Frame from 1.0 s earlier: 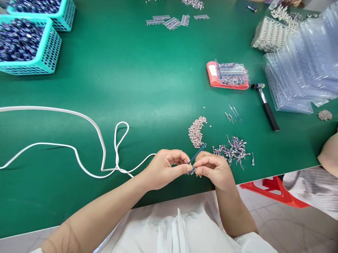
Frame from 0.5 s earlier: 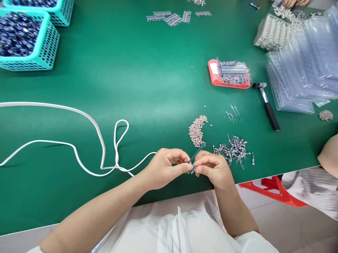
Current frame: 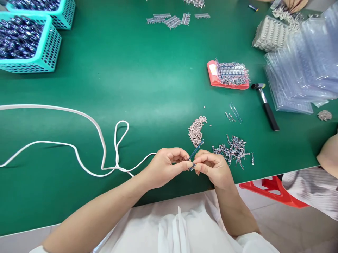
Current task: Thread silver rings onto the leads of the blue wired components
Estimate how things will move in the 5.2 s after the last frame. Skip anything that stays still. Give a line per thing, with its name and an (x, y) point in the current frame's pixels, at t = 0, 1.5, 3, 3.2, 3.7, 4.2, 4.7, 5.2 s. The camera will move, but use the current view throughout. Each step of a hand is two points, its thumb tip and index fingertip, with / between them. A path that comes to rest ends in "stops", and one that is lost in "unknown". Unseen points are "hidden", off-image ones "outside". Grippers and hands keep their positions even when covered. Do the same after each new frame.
blue wired component: (195, 153) (193, 143) (195, 143) (195, 142) (194, 143) (195, 151) (198, 154) (199, 154)
left hand: (193, 164)/(190, 165) (187, 152)/(185, 155) (188, 153)/(186, 156) (188, 153)/(185, 155) (188, 153)/(185, 155) (193, 163)/(190, 162) stops
right hand: (195, 167)/(194, 164) (204, 150)/(200, 149) (203, 149)/(201, 154) (204, 150)/(201, 150) (202, 149)/(199, 153) (199, 158)/(197, 156) stops

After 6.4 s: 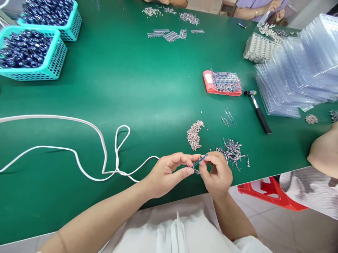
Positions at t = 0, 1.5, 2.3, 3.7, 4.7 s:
blue wired component: (200, 161) (192, 148) stops
left hand: (193, 170)/(193, 170) (191, 160)/(188, 160) (192, 159)/(189, 159) (191, 162)/(189, 163) (190, 162)/(188, 163)
right hand: (203, 160)/(201, 159) (201, 164)/(200, 163) (199, 164)/(198, 160) (198, 163)/(196, 162) (198, 164)/(195, 164)

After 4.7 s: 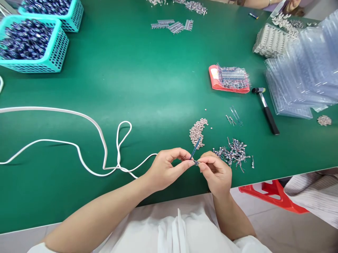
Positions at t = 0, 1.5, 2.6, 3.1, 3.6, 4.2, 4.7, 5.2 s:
blue wired component: (195, 148) (197, 151) (199, 157) (196, 149) (200, 158) (196, 148) stops
left hand: (193, 162)/(191, 163) (192, 162)/(190, 164) (193, 169)/(190, 173) (193, 164)/(191, 164) (194, 168)/(192, 172) (191, 158)/(187, 162) stops
right hand: (201, 163)/(198, 164) (199, 165)/(198, 165) (195, 172)/(195, 170) (197, 165)/(195, 165) (200, 170)/(198, 169) (217, 154)/(211, 150) (205, 146)/(204, 146) (208, 151)/(204, 152)

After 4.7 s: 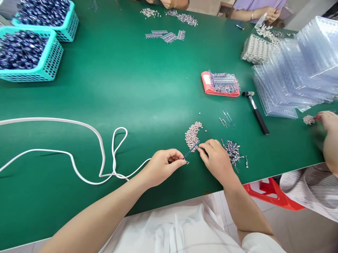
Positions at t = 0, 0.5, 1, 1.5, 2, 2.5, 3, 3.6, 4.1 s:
blue wired component: (191, 151) (191, 150) (192, 150) (194, 153) (194, 164) (194, 164) (194, 168) stops
left hand: (187, 161)/(184, 164) (187, 162)/(184, 165) (187, 161)/(185, 164) (188, 163)/(187, 165) (190, 170)/(190, 172) (191, 171)/(190, 172) (191, 173)/(191, 173) (188, 170)/(189, 171) (187, 170)/(189, 171)
right hand: (200, 149)/(199, 149) (204, 153)/(199, 154) (202, 154)/(200, 155) (200, 157)/(198, 160) (199, 161)/(196, 160) (200, 161)/(198, 158) (200, 161)/(199, 160) (198, 162)/(195, 160) (197, 163)/(194, 160)

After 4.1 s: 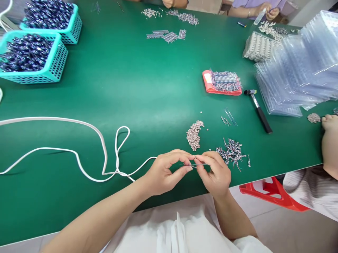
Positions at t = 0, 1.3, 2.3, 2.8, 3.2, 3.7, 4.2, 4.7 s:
blue wired component: (198, 165) (188, 147) (193, 151) (195, 154) (197, 156) (198, 154) (200, 149) (201, 165)
left hand: (189, 168)/(191, 169) (190, 159)/(187, 160) (190, 164)/(187, 168) (190, 167)/(188, 172) (190, 169)/(189, 174) (190, 169)/(189, 173) (191, 166)/(191, 163) (191, 171)/(190, 176)
right hand: (198, 161)/(196, 158) (197, 161)/(195, 159) (194, 169)/(193, 166) (193, 173)/(193, 170) (192, 175)/(193, 171) (192, 174)/(193, 171) (197, 164)/(195, 164) (199, 169)/(197, 171)

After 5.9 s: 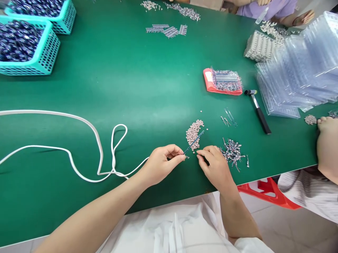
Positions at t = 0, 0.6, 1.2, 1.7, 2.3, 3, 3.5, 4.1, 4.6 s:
blue wired component: (193, 143) (193, 141) (196, 144) (194, 152) (190, 151) (191, 150) (189, 151) (189, 148) (190, 144)
left hand: (185, 156)/(183, 159) (185, 155)/(182, 159) (187, 159)/(186, 159) (192, 164)/(190, 167) (191, 164)/(187, 166) (192, 166)/(188, 166) (191, 165)/(187, 166) (190, 162)/(186, 163) (189, 159)/(187, 160)
right hand: (201, 155)/(196, 154) (199, 156)/(193, 154) (198, 156)/(195, 157) (198, 156)/(194, 156) (200, 157)/(197, 159) (200, 159)/(199, 157) (200, 158)/(198, 158) (199, 159)/(197, 160) (196, 162)/(196, 164)

